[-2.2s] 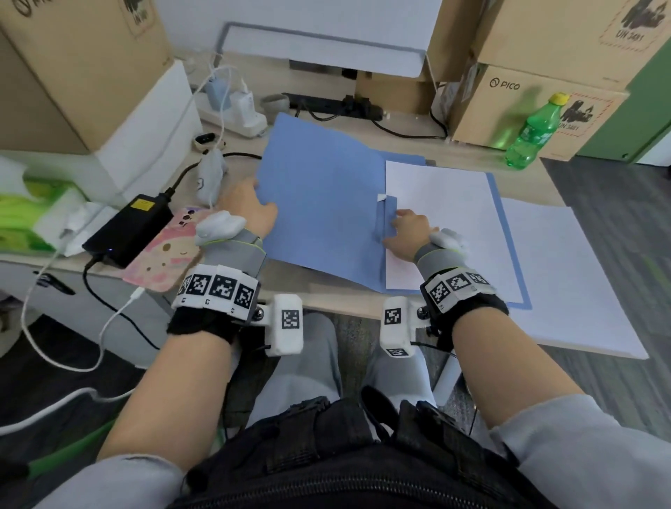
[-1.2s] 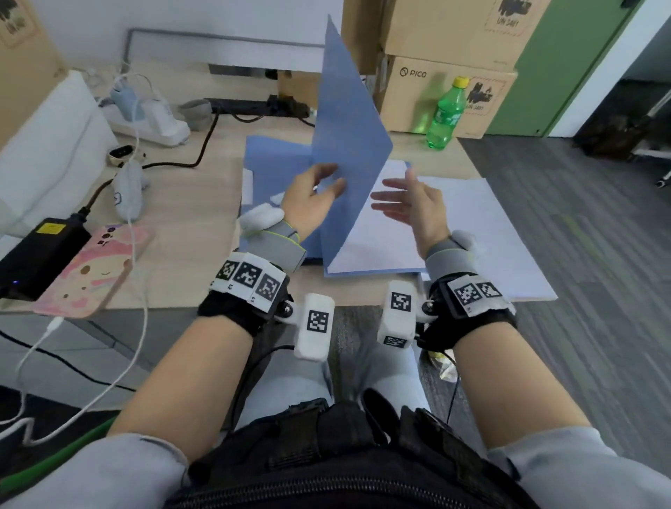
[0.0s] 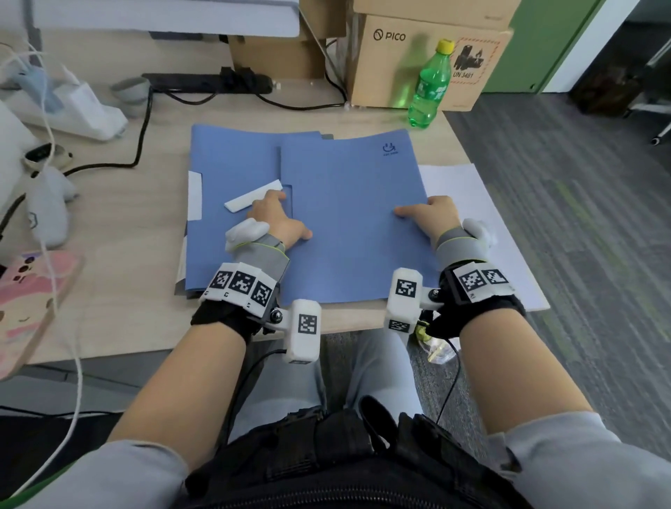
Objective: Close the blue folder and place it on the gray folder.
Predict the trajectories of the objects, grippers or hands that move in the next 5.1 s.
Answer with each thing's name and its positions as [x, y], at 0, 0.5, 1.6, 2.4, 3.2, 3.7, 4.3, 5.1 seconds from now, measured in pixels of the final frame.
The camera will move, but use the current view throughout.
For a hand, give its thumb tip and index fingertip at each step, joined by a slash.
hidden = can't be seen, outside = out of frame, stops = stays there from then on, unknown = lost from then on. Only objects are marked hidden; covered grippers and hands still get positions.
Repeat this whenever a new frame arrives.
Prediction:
blue folder: [354, 215] [339, 198] [326, 197] [261, 205] [283, 188] [296, 195] [289, 198] [305, 180]
white plastic folder clip: [254, 195] [251, 183] [257, 194] [208, 193] [232, 179] [241, 195] [233, 188] [255, 148]
translucent gray folder: hidden hidden hidden hidden [197, 155] [213, 192] [194, 184] [141, 103]
left hand: [314, 234]/[283, 199] [242, 188]/[238, 169] [236, 154]/[253, 170] [194, 217]/[197, 186] [218, 204]/[206, 176] [201, 208]/[191, 200] [213, 214]/[214, 224] [136, 157]/[102, 116]
right hand: [390, 214]/[401, 215] [386, 212]/[385, 197] [373, 214]/[375, 199] [316, 197]/[332, 178] [345, 182]/[363, 178] [346, 193]/[350, 179] [340, 204]/[341, 191] [365, 197]/[368, 185]

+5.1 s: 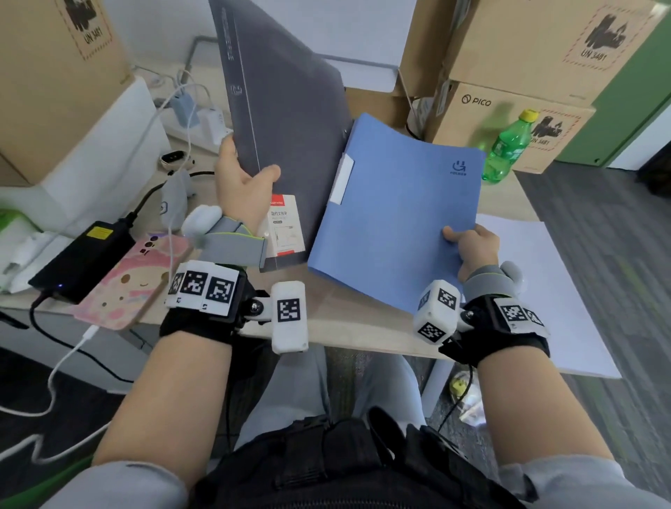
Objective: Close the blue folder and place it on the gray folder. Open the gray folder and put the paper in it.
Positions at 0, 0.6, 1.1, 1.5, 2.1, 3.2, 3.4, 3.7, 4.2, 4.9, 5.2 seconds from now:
blue folder: [398, 210] [391, 232] [355, 269] [376, 297] [376, 297] [376, 297] [376, 297] [376, 297] hidden hidden hidden
white plastic folder clip: [341, 178] [328, 217] hidden hidden hidden hidden hidden hidden hidden hidden hidden
translucent gray folder: [288, 131] [296, 94] [330, 119] [342, 148] [354, 231] [369, 198] [398, 189] [436, 217] [439, 248] [404, 219] [355, 229]
left hand: [274, 170]/[259, 137] [270, 126]/[250, 71] [292, 143]/[285, 113] [293, 167]/[293, 152] [312, 225]/[310, 217] [316, 209]/[300, 192] [337, 201]/[326, 184] [377, 225]/[367, 210] [373, 260]/[378, 253] [373, 227]/[383, 243] [300, 195]/[318, 201]
right hand: [441, 234]/[446, 224] [430, 241]/[439, 232] [407, 237]/[400, 231] [463, 211]/[445, 212] [414, 252]/[434, 272] [426, 233]/[444, 226] [468, 223]/[479, 215] [501, 259]/[508, 254] [516, 273]/[516, 270] [460, 154]/[428, 162] [331, 180]/[326, 179]

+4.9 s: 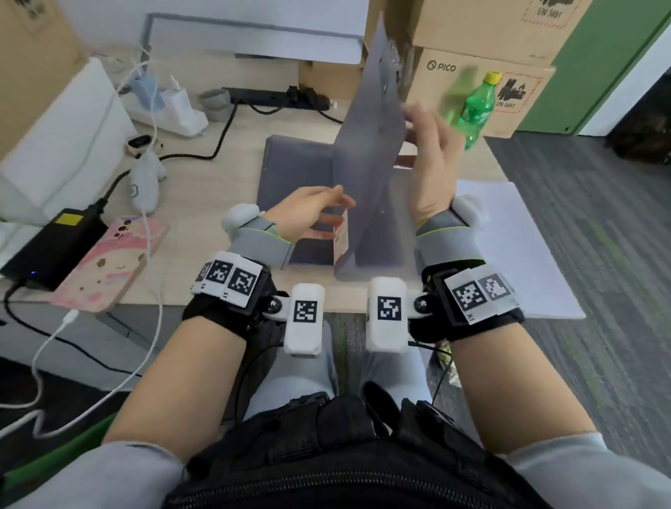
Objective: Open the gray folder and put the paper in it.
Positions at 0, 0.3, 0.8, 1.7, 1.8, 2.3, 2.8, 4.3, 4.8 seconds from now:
translucent gray folder: [372, 178] [326, 193] [330, 207] [335, 208] [334, 207] [333, 204] [342, 211] stops
sheaf of white paper: [508, 247] [508, 247] [508, 247] [508, 247] [508, 247] [508, 247] [508, 247] [477, 242] [480, 242]
left hand: [343, 190]/[354, 206] [269, 164]/[287, 168] [188, 213]/[204, 204] [207, 215]/[207, 218] [204, 202]/[204, 212] [201, 157]/[208, 171] [243, 170]/[252, 156] [434, 246]/[444, 239] [437, 250]/[445, 242]
right hand: [415, 103]/[386, 113] [296, 143]/[291, 143] [270, 194]/[262, 195] [266, 200]/[280, 191] [265, 200]/[281, 191] [269, 204]/[284, 193] [288, 202]/[293, 191] [533, 270]/[551, 265] [537, 271]/[553, 262]

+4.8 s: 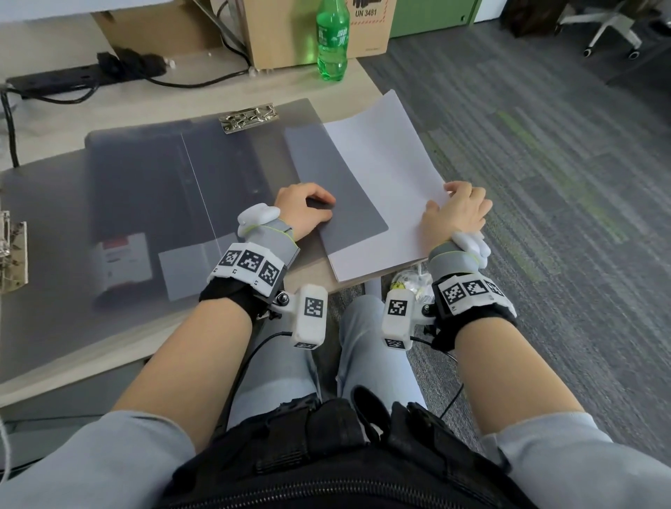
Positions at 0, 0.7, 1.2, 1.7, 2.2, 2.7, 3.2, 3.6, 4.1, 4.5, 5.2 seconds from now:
sheaf of white paper: [377, 187] [377, 188] [376, 178] [395, 69] [268, 73] [182, 85] [82, 229] [78, 243] [87, 241] [92, 244] [100, 239]
left hand: [327, 216]/[333, 203] [328, 217]/[334, 204] [328, 215]/[333, 203] [333, 193]/[328, 194] [223, 172]/[216, 147] [106, 162]/[133, 165] [30, 279]/[47, 262] [17, 285]/[27, 281] [21, 291]/[23, 276] [24, 294]/[13, 267] [26, 288]/[12, 253]
right hand: [434, 204]/[448, 189] [434, 203]/[445, 188] [430, 190]/[430, 196] [490, 92]/[478, 99] [336, 169]/[344, 159] [246, 161]/[262, 153] [176, 209]/[169, 209] [176, 221]/[171, 218] [162, 221]/[170, 214] [153, 236]/[182, 194] [100, 239]/[128, 200]

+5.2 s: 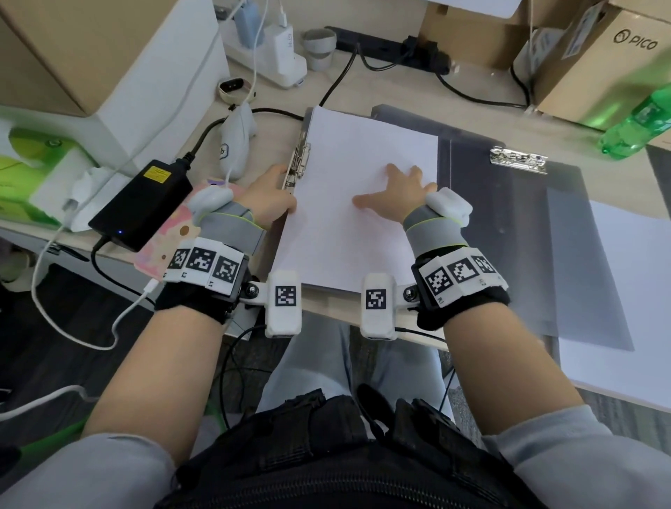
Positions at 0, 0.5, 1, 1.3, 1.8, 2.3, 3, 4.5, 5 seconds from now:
sheaf of white paper: [624, 299] [624, 299] [624, 299] [624, 299] [624, 299] [624, 299] [624, 299] [571, 275] outside
left hand: [288, 207]/[288, 173] [308, 186]/[307, 156] [301, 174]/[304, 183] [301, 182]/[302, 196] [291, 200]/[288, 192] [295, 201]/[308, 202] [470, 239]/[467, 215] [539, 277]/[549, 265] [538, 279]/[546, 268]
right hand: [356, 199]/[385, 176] [336, 199]/[361, 154] [337, 202]/[359, 155] [337, 201]/[360, 155] [337, 203]/[359, 157] [348, 199]/[368, 160] [505, 246]/[507, 235] outside outside

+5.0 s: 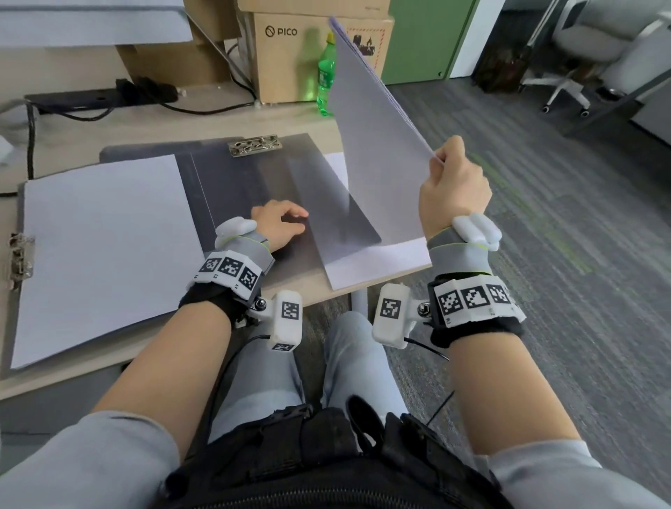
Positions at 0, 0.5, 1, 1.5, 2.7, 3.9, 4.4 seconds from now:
sheaf of white paper: [380, 147] [299, 72] [303, 111] [288, 184] [307, 255] stops
left hand: [302, 228]/[307, 216] [258, 120]/[247, 121] [248, 138]/[244, 140] [222, 160]/[217, 151] [230, 174]/[226, 162] [228, 179]/[225, 164] [232, 174]/[227, 162]
right hand: [447, 170]/[437, 164] [384, 139]/[395, 143] [325, 137]/[335, 132] [300, 162]/[315, 159] [257, 134]/[261, 130] [236, 115]/[238, 129] [285, 131]/[284, 126]

